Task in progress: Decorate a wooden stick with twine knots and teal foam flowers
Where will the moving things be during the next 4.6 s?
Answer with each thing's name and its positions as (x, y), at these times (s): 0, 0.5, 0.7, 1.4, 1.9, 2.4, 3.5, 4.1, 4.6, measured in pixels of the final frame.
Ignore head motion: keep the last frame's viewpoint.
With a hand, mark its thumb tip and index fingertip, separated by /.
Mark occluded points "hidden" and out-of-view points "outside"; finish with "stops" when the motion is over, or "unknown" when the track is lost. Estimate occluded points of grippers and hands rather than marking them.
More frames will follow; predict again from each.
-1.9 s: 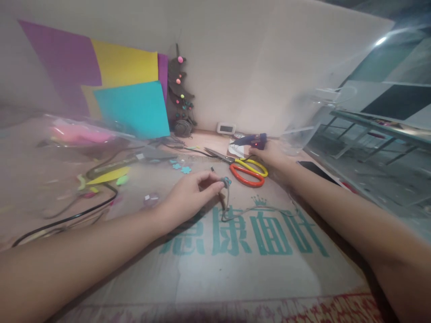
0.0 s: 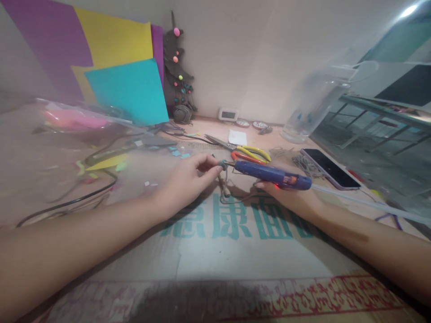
blue hot glue gun: (271, 175) (271, 174) (271, 174) (272, 174) (270, 174) (286, 131) (254, 129) stops
twine knot with teal foam flower: (224, 166) (224, 166) (224, 166) (223, 165) (222, 164) (223, 164) (220, 158) (221, 160) (223, 163)
right hand: (252, 180)/(264, 183) (254, 180)/(264, 183) (253, 180)/(263, 183) (254, 178)/(263, 182) (252, 180)/(263, 182) (271, 141)/(265, 142) (252, 139)/(248, 148) (236, 166)/(236, 165) (230, 179)/(229, 166)

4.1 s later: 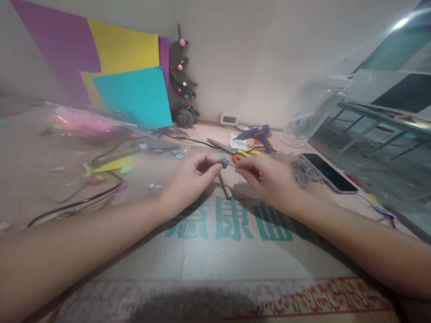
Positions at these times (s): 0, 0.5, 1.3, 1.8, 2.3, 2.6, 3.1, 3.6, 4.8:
twine knot with teal foam flower: (224, 163) (226, 167) (231, 175) stops
left hand: (221, 166)/(219, 170) (225, 169)/(222, 174) (227, 179)/(225, 183) (229, 177)/(228, 181) (234, 177)/(234, 180) (229, 174)/(230, 181) (229, 173)/(228, 184) (233, 181)/(236, 185) (229, 177)/(232, 188)
right hand: (238, 169)/(238, 168) (233, 182)/(232, 169) (237, 173)/(238, 177) (235, 170)/(236, 181) (235, 173)/(233, 180) (237, 173)/(234, 179) (234, 177)/(238, 177) (235, 174)/(237, 177) (235, 173)/(227, 171)

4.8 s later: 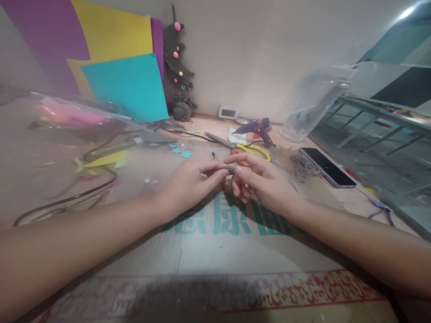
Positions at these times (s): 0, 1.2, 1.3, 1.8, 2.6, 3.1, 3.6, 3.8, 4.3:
right hand: (233, 167)/(225, 165) (230, 165)/(231, 169) (230, 165)/(231, 170) stops

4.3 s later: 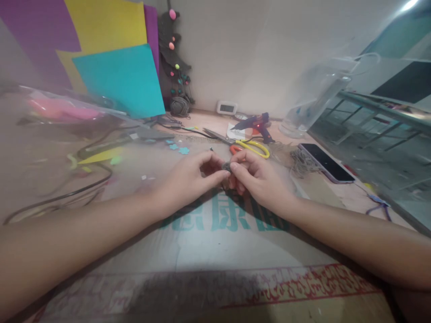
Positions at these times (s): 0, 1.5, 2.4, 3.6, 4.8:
twine knot with teal foam flower: (228, 167) (225, 162) (223, 160) (226, 165) (227, 158)
left hand: (229, 172)/(225, 176) (225, 165)/(220, 170) (222, 161)/(218, 163) (226, 163)/(225, 167) (223, 158)/(217, 165)

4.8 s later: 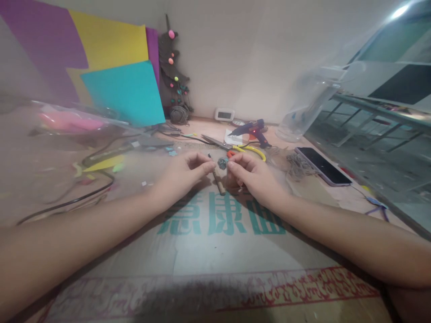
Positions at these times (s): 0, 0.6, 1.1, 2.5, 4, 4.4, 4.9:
twine knot with teal foam flower: (222, 163) (221, 164) (224, 161) (223, 161) (224, 172) stops
left hand: (219, 164)/(213, 171) (218, 165)/(218, 173) (219, 169)/(216, 171) (218, 165)/(214, 172) (219, 177)/(218, 185) stops
right hand: (226, 162)/(232, 168) (224, 164)/(231, 181) (226, 160)/(231, 175) (225, 161)/(230, 175) (229, 169)/(219, 164) (230, 169)/(228, 170) (226, 169)/(221, 162)

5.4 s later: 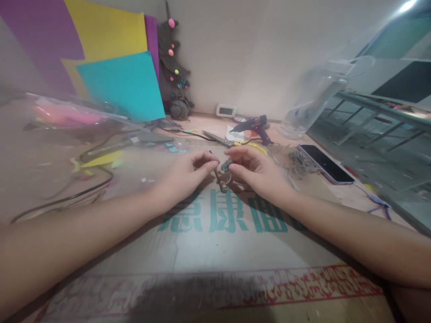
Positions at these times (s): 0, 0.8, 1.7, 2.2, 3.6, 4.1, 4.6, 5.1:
left hand: (218, 162)/(217, 168) (212, 167)/(214, 164) (224, 169)/(222, 173) (222, 172)/(219, 179) (221, 165)/(215, 167) (223, 167)/(217, 170) (226, 166)/(223, 171) (223, 164)/(219, 170)
right hand: (228, 166)/(225, 155) (229, 167)/(226, 156) (227, 167)/(225, 158) (232, 165)/(223, 163) (224, 169)/(229, 178) (225, 167)/(226, 170) (225, 168)/(228, 175) (223, 175)/(227, 181)

